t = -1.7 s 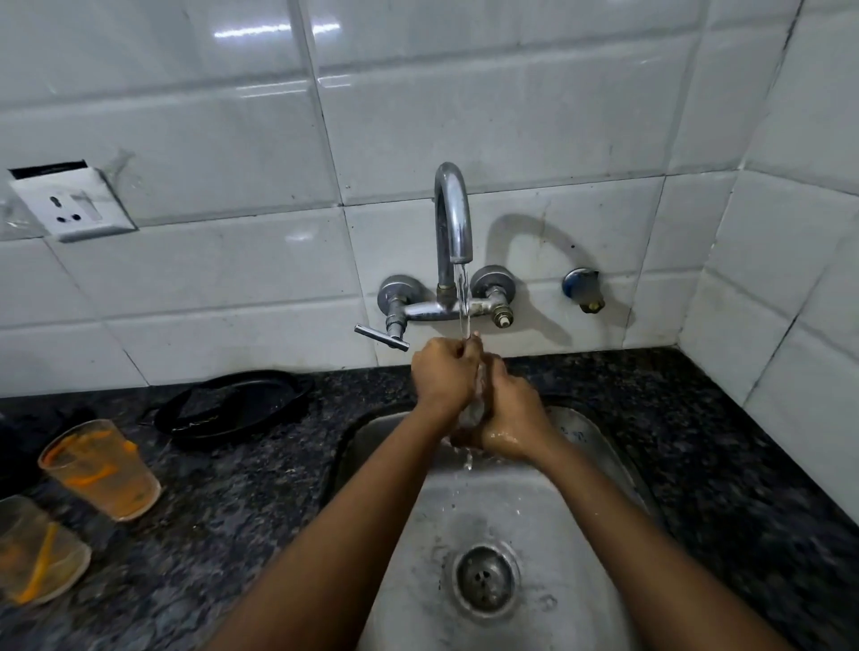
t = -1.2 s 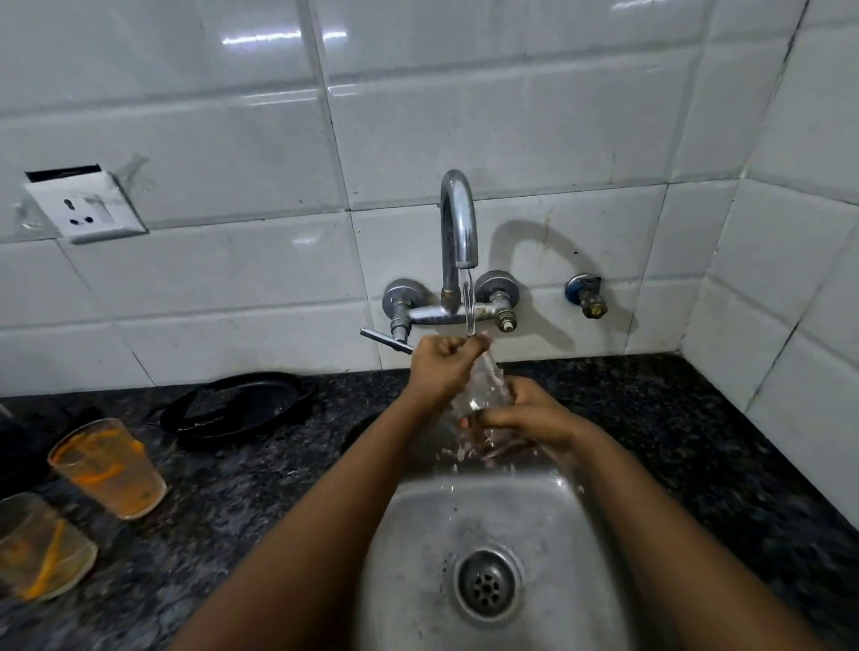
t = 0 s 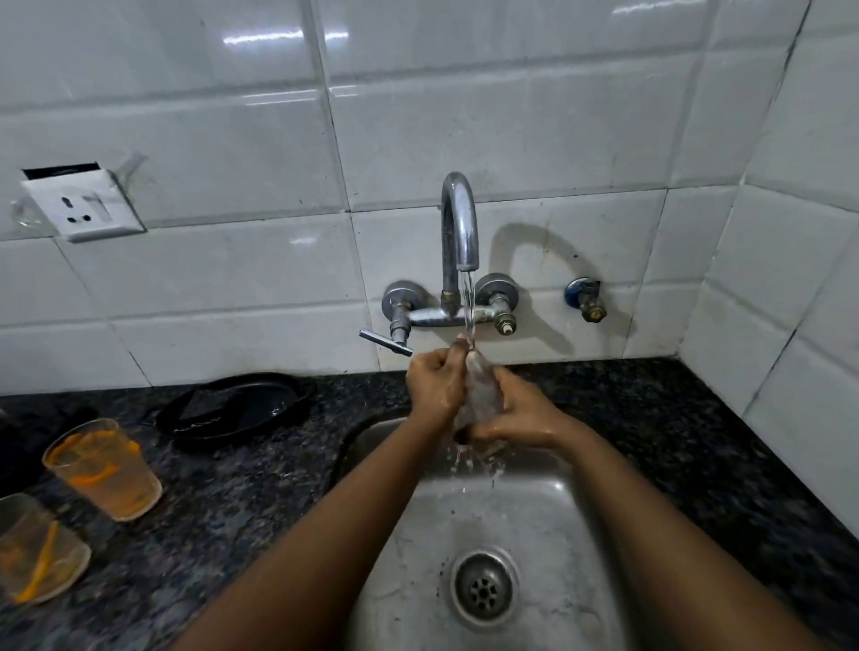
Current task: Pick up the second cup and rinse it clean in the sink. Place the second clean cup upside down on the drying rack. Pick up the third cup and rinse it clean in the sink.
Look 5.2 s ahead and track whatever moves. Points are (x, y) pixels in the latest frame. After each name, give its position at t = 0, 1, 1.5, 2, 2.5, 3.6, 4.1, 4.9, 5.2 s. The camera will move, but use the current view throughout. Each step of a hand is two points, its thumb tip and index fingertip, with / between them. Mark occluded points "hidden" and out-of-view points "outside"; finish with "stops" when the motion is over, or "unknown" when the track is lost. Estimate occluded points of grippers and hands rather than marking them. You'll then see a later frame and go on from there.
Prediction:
clear drinking glass: (481, 396) (480, 394) (448, 417) (363, 410) outside outside stops
clear drinking glass: (36, 552) (36, 552) (36, 552) (36, 552) (36, 552) (36, 552) (36, 552) (185, 556) (444, 461)
left hand: (462, 332)/(466, 370) (405, 344)/(390, 344) (459, 433)/(474, 441) (330, 455)/(334, 472) outside outside outside (42, 589)/(41, 607) (313, 445)/(323, 479)
right hand: (458, 434)/(466, 379) (476, 446)/(481, 371) (424, 452)/(425, 376) (347, 449)/(324, 375) outside outside outside (95, 569)/(175, 586) (393, 467)/(441, 454)

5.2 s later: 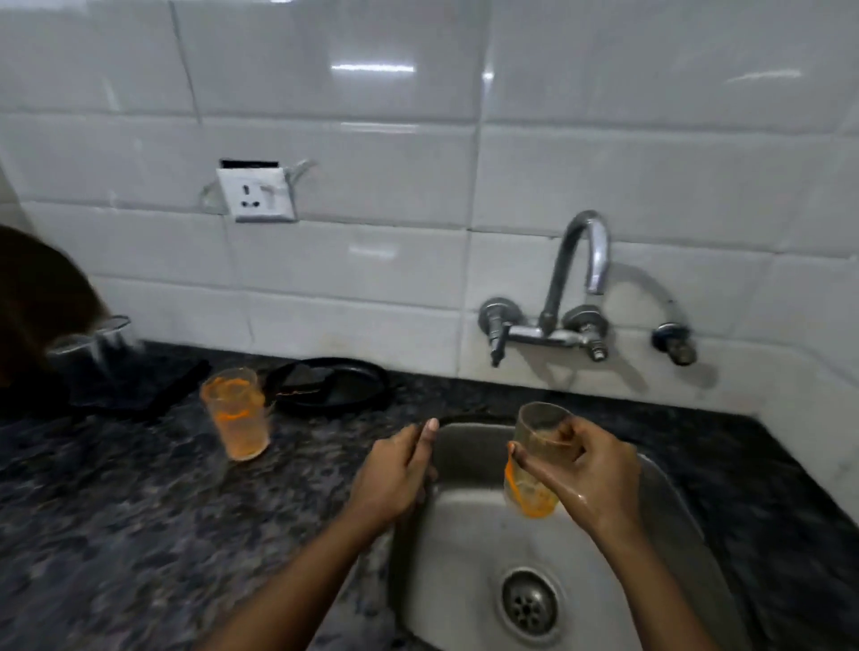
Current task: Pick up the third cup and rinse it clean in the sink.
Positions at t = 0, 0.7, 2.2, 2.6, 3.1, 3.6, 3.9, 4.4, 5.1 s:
clear drinking glass: (540, 459) (566, 397) (547, 448) (564, 414) (570, 400) (573, 398) (578, 402) (585, 394) (575, 398)
left hand: (432, 421)/(430, 453) (479, 336)/(486, 366) (486, 443)/(499, 463) (529, 445)/(556, 402) (584, 447)/(607, 425) (577, 332)/(586, 366) (587, 346)/(580, 380) (608, 383)/(611, 386) (581, 337)/(594, 381)
right hand: (507, 450)/(549, 449) (544, 376)/(569, 360) (535, 420)/(530, 430) (563, 452)/(568, 392) (584, 428)/(575, 364) (570, 434)/(581, 356) (571, 438)/(584, 391) (580, 420)/(592, 371) (586, 421)/(603, 359)

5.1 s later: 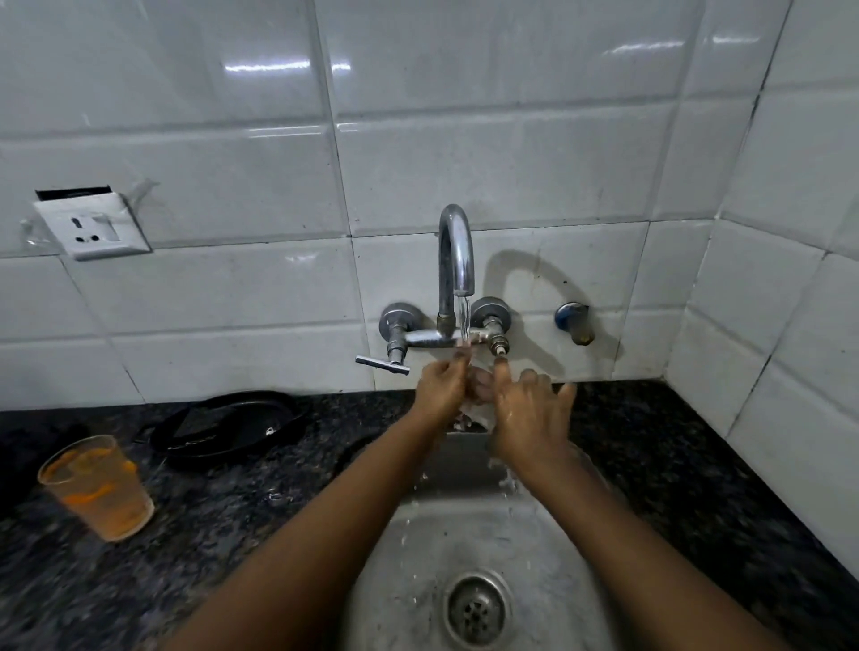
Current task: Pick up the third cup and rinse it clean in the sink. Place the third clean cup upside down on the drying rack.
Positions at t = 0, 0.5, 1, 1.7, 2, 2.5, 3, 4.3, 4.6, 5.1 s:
clear drinking glass: (479, 400) (480, 406) (480, 414) (465, 415) (471, 419) (478, 414) (452, 450) outside outside (22, 423)
left hand: (467, 339)/(488, 383) (464, 339)/(473, 377) (496, 356)/(490, 378) (422, 354)/(446, 375) (423, 360)/(386, 375) (401, 361)/(381, 355) (412, 425)/(459, 439) outside outside outside
right hand: (490, 423)/(499, 355) (456, 443)/(474, 393) (464, 446)/(494, 392) (448, 455)/(475, 411) (453, 457)/(474, 395) (461, 453)/(479, 390) (455, 470)/(447, 413) outside outside (6, 425)/outside

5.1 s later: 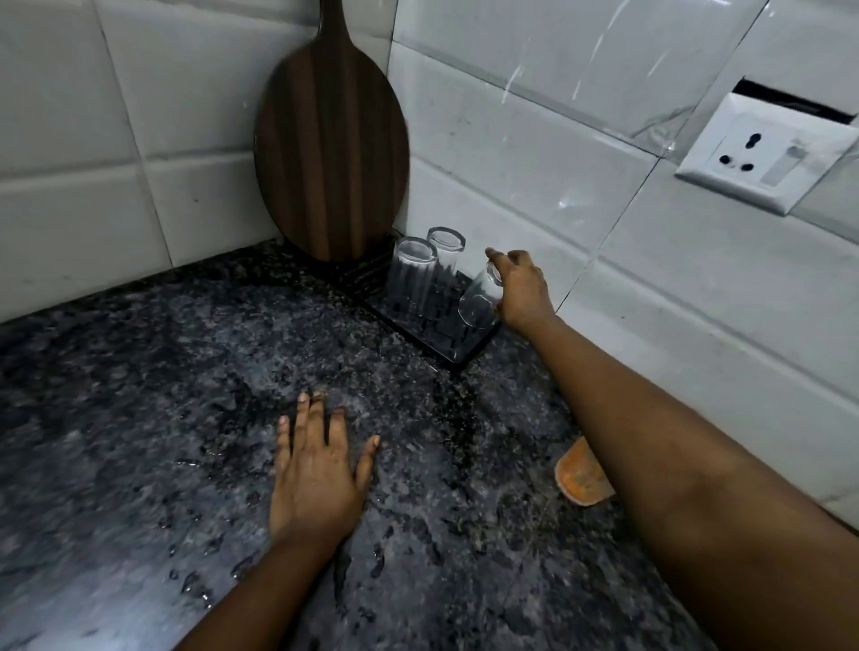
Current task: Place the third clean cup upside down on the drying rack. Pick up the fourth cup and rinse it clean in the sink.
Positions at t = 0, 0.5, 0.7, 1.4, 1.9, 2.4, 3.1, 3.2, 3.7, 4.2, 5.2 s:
tall ribbed drinking glass: (585, 472) (585, 472) (585, 472) (609, 453) (746, 596) outside outside outside outside outside outside
left hand: (375, 429)/(338, 394) (376, 432)/(339, 397) (375, 432)/(339, 397) (370, 438)/(347, 411) (593, 534)/(564, 518) outside outside outside outside outside outside
right hand: (502, 302)/(492, 247) (505, 283)/(502, 262) (507, 306)/(511, 263) (586, 476)/(633, 439) (746, 595)/outside outside outside outside outside outside outside

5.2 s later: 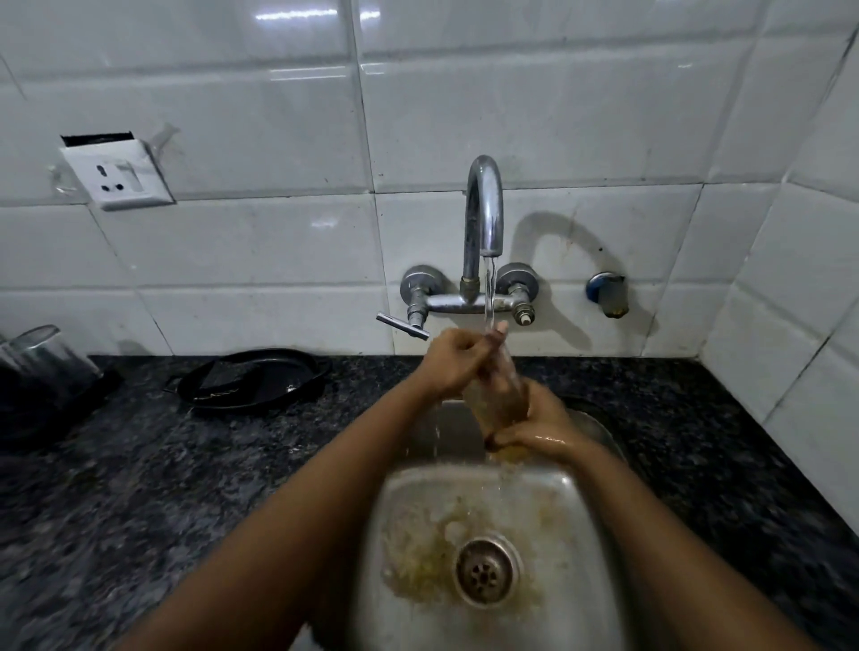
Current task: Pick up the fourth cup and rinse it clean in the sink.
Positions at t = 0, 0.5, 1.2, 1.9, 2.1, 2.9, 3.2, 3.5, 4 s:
tall ribbed drinking glass: (499, 403) (500, 374) (510, 378) (514, 382) (514, 378) (511, 373) (491, 401) (496, 412) (501, 396)
left hand: (513, 329)/(503, 370) (472, 397)/(512, 371) (517, 399)/(519, 370) (483, 449)/(502, 399) (479, 431)/(502, 375) (512, 339)/(523, 359) (499, 312)/(495, 355) (504, 331)/(498, 363) (508, 327)/(499, 356)
right hand: (485, 440)/(490, 396) (513, 394)/(509, 329) (502, 406)/(514, 361) (558, 401)/(530, 354) (542, 367)/(518, 330) (500, 409)/(526, 356) (461, 433)/(502, 338) (466, 431)/(495, 359) (480, 429)/(513, 377)

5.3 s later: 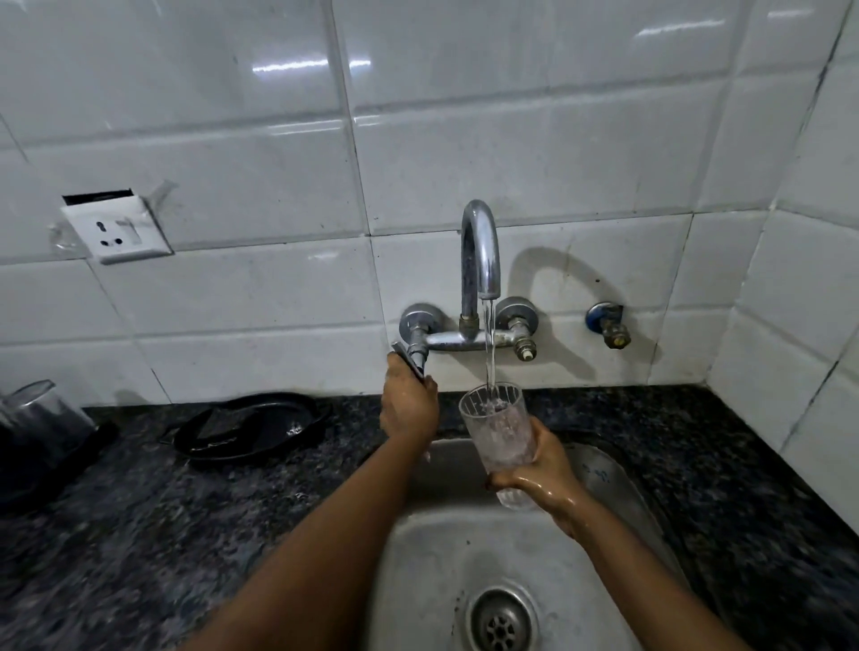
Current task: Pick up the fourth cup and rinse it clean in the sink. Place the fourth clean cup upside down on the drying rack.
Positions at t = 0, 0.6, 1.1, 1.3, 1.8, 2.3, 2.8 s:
tall ribbed drinking glass: (502, 443) (479, 487) (458, 530) (406, 495) (31, 494) outside outside
left hand: (424, 377)/(400, 364) (436, 457)/(487, 480) (455, 536)/(458, 540) (388, 523)/(403, 536) outside outside outside
right hand: (484, 488)/(498, 422) (486, 519)/(474, 448) (423, 550)/(431, 459) (387, 529)/(383, 437) (35, 543)/(19, 456) outside outside

